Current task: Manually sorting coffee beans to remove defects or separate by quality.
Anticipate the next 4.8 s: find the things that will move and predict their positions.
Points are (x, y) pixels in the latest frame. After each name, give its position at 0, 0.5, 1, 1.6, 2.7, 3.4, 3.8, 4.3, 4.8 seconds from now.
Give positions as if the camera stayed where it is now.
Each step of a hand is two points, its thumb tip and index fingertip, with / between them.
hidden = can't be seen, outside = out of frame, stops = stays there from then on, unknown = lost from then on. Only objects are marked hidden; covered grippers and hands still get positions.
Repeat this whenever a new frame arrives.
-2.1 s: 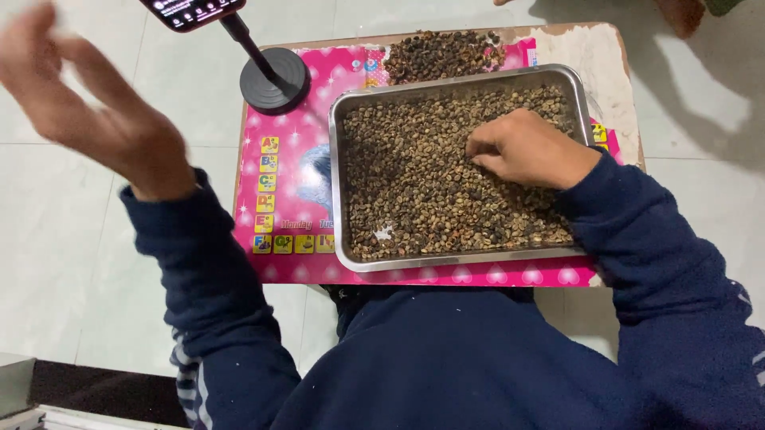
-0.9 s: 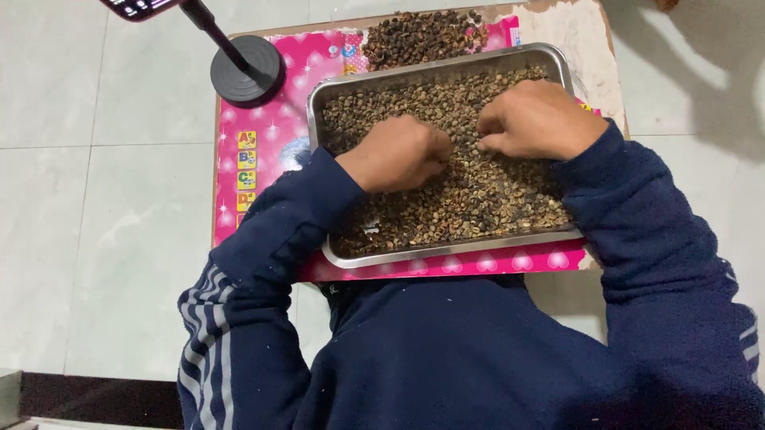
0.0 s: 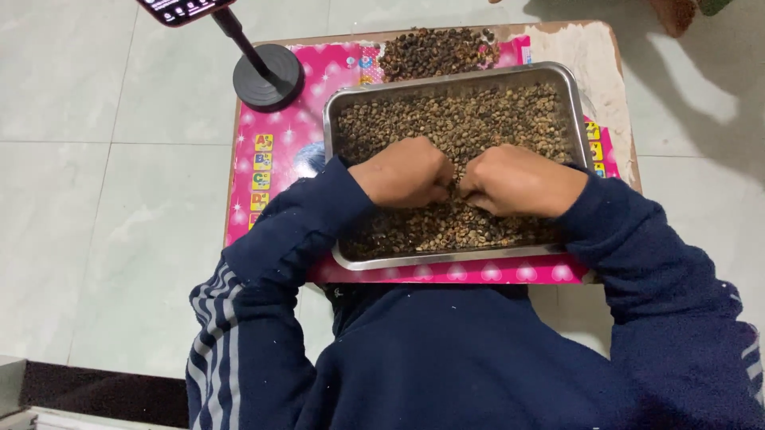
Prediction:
dark coffee bean: hidden hidden (483, 150) (483, 57) hidden hidden hidden hidden hidden
left hand: (440, 193)/(437, 190) (419, 178)/(426, 180) (401, 147)/(424, 142) (383, 143)/(394, 143) (438, 169)/(447, 160) (426, 165)/(426, 171) (431, 150)/(426, 154) (418, 163)/(414, 162) (423, 54)/(419, 57)
right hand: (475, 200)/(475, 198) (483, 185)/(485, 181) (491, 156)/(485, 153) (499, 59)/(483, 57) (508, 162)/(498, 153) (522, 138)/(508, 138) (505, 192)/(504, 179) (486, 140)/(478, 140) (461, 153)/(459, 155)

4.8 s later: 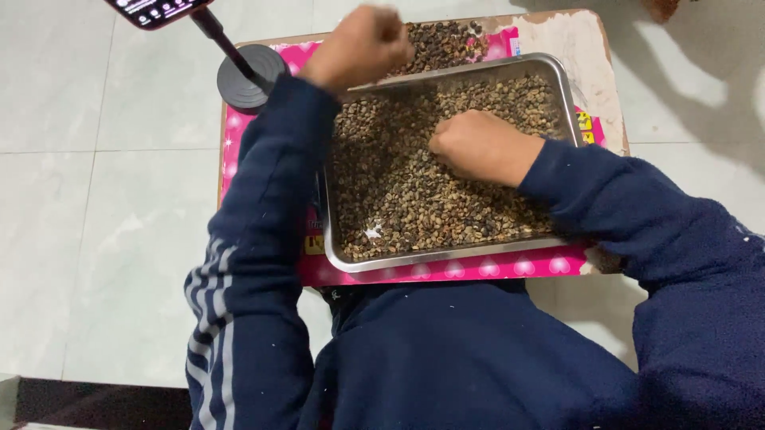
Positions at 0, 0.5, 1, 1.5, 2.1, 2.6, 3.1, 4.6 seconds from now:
left hand: (406, 51)/(402, 54) (363, 113)/(362, 112) (399, 142)/(401, 134) (376, 117)/(388, 113) (386, 105)/(385, 106) (388, 103)/(393, 118) (418, 148)/(431, 146) (417, 103)/(427, 101)
right hand: (449, 150)/(447, 151) (459, 47)/(458, 52) (447, 82)/(430, 85) (453, 133)/(439, 131) (516, 111)/(506, 94) (496, 102)/(486, 94) (485, 119)/(482, 116) (470, 123)/(475, 120)

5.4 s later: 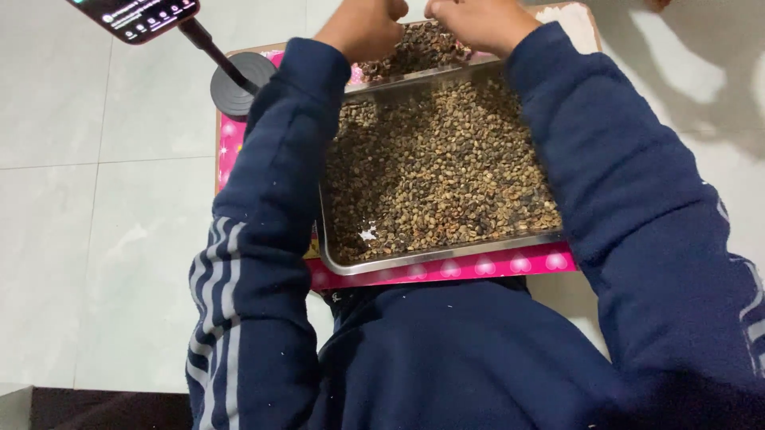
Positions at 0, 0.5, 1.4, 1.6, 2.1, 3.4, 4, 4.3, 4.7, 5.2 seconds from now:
coffee bean: hidden hidden hidden hidden hidden (450, 146) (446, 136) (440, 120) (425, 127) hidden
left hand: (387, 28)/(401, 24) (375, 204)/(380, 203) (393, 173)/(399, 167) (394, 169)/(403, 162) (412, 169)/(412, 167) (395, 176)/(404, 173) (413, 153)/(422, 151) (419, 148)/(441, 121) (417, 138)/(424, 136) (402, 107)/(408, 121)
right hand: (434, 9)/(439, 13) (492, 205)/(480, 202) (460, 165)/(452, 160) (462, 167)/(462, 166) (472, 232)/(468, 222) (459, 148)/(458, 150) (450, 131)/(450, 137) (441, 117)/(435, 121) (431, 123)/(431, 128) (444, 102)/(438, 104)

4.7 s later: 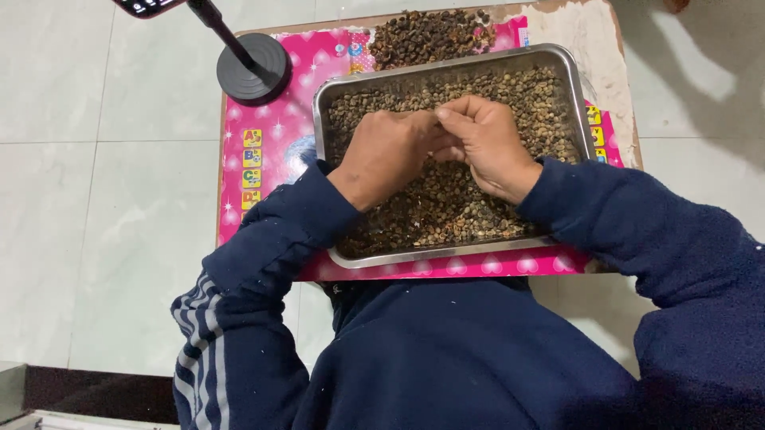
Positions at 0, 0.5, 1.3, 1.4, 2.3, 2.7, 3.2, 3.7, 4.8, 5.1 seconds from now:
small bunch of dark coffee beans: hidden hidden hidden hidden hidden hidden hidden hidden (408, 118) (433, 84)
left hand: (426, 125)/(433, 123) (412, 92)/(418, 107) (390, 176)/(403, 168) (388, 190)/(394, 190) (400, 144)/(406, 147) (397, 39)/(398, 35) (409, 181)/(425, 165) (420, 86)/(418, 93) (397, 124)/(406, 125) (418, 93)/(427, 86)
right hand: (441, 110)/(440, 115) (455, 88)/(449, 90) (481, 164)/(479, 160) (490, 174)/(480, 175) (477, 116)/(473, 116) (458, 34)/(451, 12) (454, 183)/(440, 171) (522, 148)/(516, 126) (477, 100)/(472, 99) (468, 117)/(457, 109)

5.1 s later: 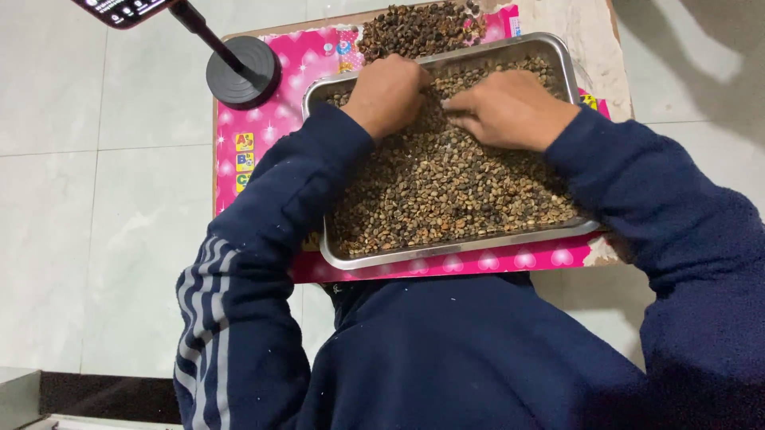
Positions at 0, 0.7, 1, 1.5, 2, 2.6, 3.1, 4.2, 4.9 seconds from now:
small bunch of dark coffee beans: (424, 84) (406, 104) (405, 85) (411, 38) hidden hidden hidden hidden hidden
left hand: (409, 94)/(418, 87) (383, 112)/(398, 121) (393, 81)/(405, 80) (396, 37)/(413, 34) (387, 139)/(394, 118) (433, 176)/(436, 181) (404, 158)/(402, 159) (415, 170)/(421, 164) (417, 173)/(421, 165)
right hand: (461, 116)/(450, 108) (488, 101)/(481, 89) (462, 118)/(457, 95) (482, 129)/(473, 115) (466, 136)/(453, 126) (494, 190)/(489, 181) (477, 130)/(457, 121) (489, 143)/(483, 137) (482, 148)/(476, 142)

